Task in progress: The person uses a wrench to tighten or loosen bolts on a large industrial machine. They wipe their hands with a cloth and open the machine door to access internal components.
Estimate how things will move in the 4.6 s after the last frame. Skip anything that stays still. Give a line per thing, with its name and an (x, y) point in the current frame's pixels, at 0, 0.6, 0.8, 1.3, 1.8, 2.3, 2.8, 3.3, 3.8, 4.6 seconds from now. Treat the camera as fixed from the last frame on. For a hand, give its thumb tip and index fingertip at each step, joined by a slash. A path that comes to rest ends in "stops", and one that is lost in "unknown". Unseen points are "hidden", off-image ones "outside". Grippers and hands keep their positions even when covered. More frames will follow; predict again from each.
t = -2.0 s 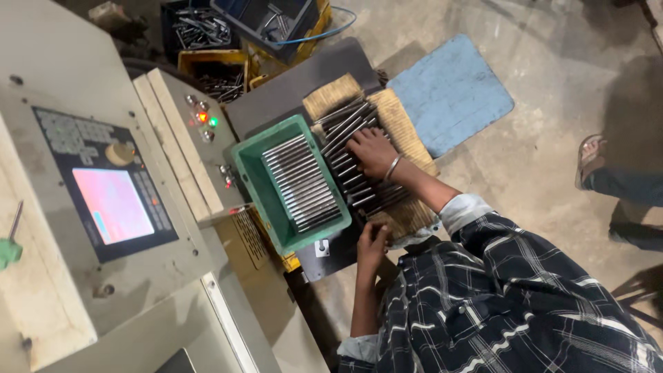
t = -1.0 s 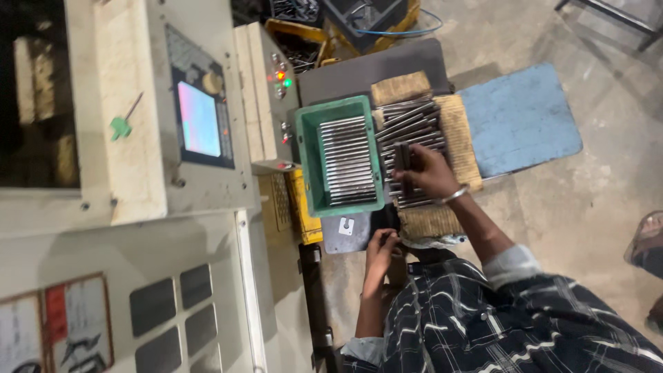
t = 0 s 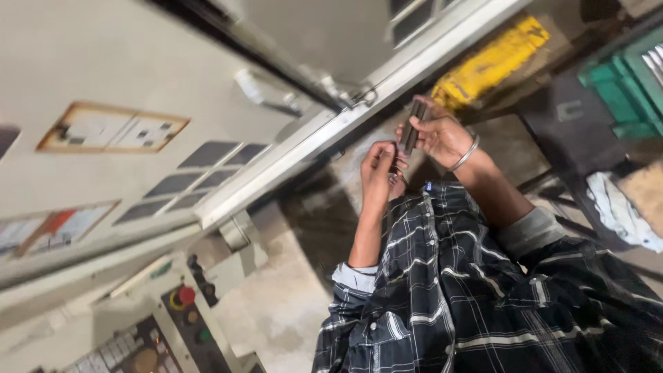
short steel rod: (410, 122) (378, 174) (349, 178) (310, 165) (295, 130) (307, 128) (314, 135) (310, 130) (309, 129) (300, 115)
short steel rod: (417, 126) (388, 161) (397, 133) (345, 141) (340, 139) (347, 133) (353, 137) (349, 137) (349, 135) (337, 122)
left hand: (389, 148)/(395, 146) (364, 154)/(371, 150) (337, 164)/(322, 157) (284, 155)/(268, 138) (300, 132)/(291, 120) (316, 122)/(304, 113) (327, 126)/(312, 115) (323, 123)/(305, 115) (320, 123)/(303, 116) (310, 107)/(294, 98)
right hand: (415, 120)/(415, 98) (384, 165)/(362, 134) (385, 120)/(384, 97) (343, 146)/(337, 110) (330, 143)/(327, 140) (335, 134)/(335, 131) (341, 136)/(342, 133) (340, 138)/(338, 132) (338, 138)/(337, 134) (325, 125)/(318, 115)

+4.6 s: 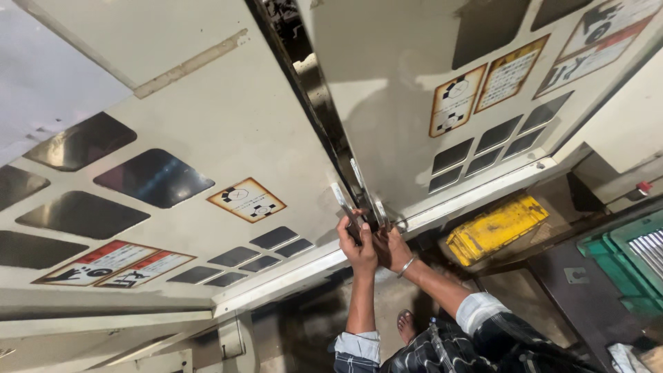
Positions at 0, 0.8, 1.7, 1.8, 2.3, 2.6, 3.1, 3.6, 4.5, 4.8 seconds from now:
short steel rod: (354, 229) (352, 225) (354, 223) (355, 223) (356, 223) (356, 221) (360, 218) (361, 216) stops
short steel rod: (380, 245) (378, 240) (379, 238) (379, 238) (380, 238) (381, 237) (384, 235) stops
left hand: (365, 224)/(353, 213) (362, 220)/(350, 209) (364, 219)/(352, 207) (364, 219)/(353, 207) (364, 218)/(354, 206) (365, 217)/(355, 206) (369, 214)/(357, 203) (370, 212)/(358, 201) stops
right hand: (369, 245)/(365, 234) (367, 241)/(361, 229) (368, 241)/(363, 229) (368, 241)/(363, 229) (369, 240)/(364, 229) (369, 240)/(364, 229) (372, 237)/(367, 226) (375, 236)/(369, 226) stops

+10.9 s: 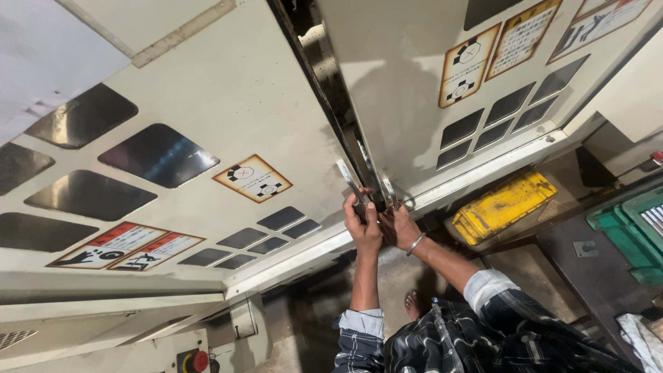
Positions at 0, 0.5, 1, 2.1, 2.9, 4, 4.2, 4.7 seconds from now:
short steel rod: (362, 207) (363, 207) (363, 206) (371, 199) (366, 216) (358, 232) (358, 232) (340, 228)
short steel rod: (386, 223) (387, 222) (387, 221) (394, 216) (391, 228) (386, 243) (384, 243) (370, 238)
left hand: (371, 203)/(360, 191) (371, 202)/(361, 190) (372, 202)/(362, 189) (380, 194)/(369, 183) (374, 210)/(365, 200) (366, 225)/(358, 214) (364, 224)/(356, 214) (352, 223)/(346, 216)
right hand: (380, 224)/(375, 218) (380, 224)/(376, 216) (380, 223)/(378, 218) (387, 216)/(384, 212) (385, 229)/(380, 224) (376, 242)/(375, 238) (377, 244)/(374, 240) (371, 242)/(358, 228)

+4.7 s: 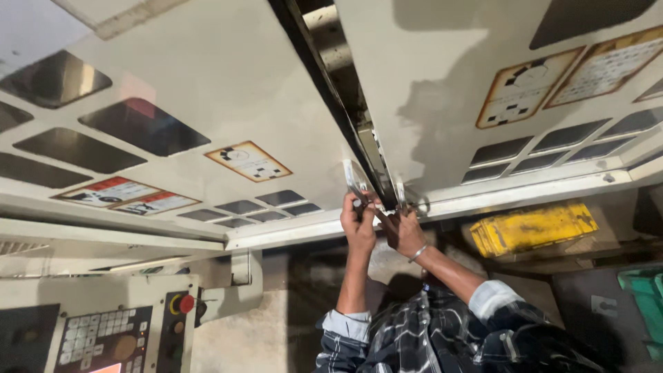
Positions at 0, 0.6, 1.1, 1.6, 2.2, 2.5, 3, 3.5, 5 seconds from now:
right hand: (386, 226)/(376, 209) (380, 225)/(371, 209) (378, 225)/(367, 209) (379, 227)/(369, 210) (382, 226)/(373, 211) (386, 226)/(381, 219) (370, 228)/(368, 209) (372, 230)/(370, 208) (383, 233)/(379, 228)

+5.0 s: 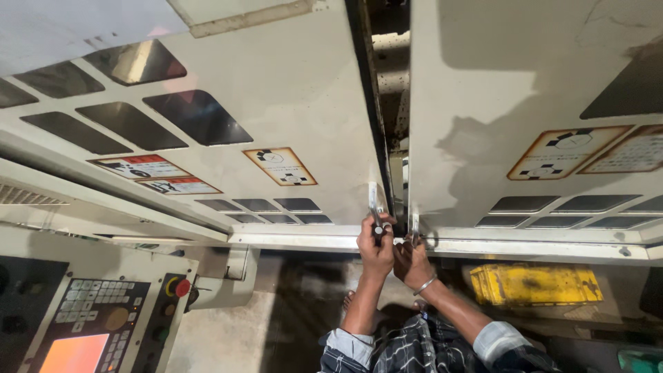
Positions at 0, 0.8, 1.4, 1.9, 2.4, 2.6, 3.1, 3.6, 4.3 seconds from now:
right hand: (395, 257)/(392, 251) (393, 250)/(388, 244) (390, 250)/(387, 244) (389, 251)/(385, 245) (389, 248)/(384, 241) (388, 246)/(383, 239) (389, 251)/(385, 246) (388, 252)/(383, 243) (387, 251)/(382, 240)

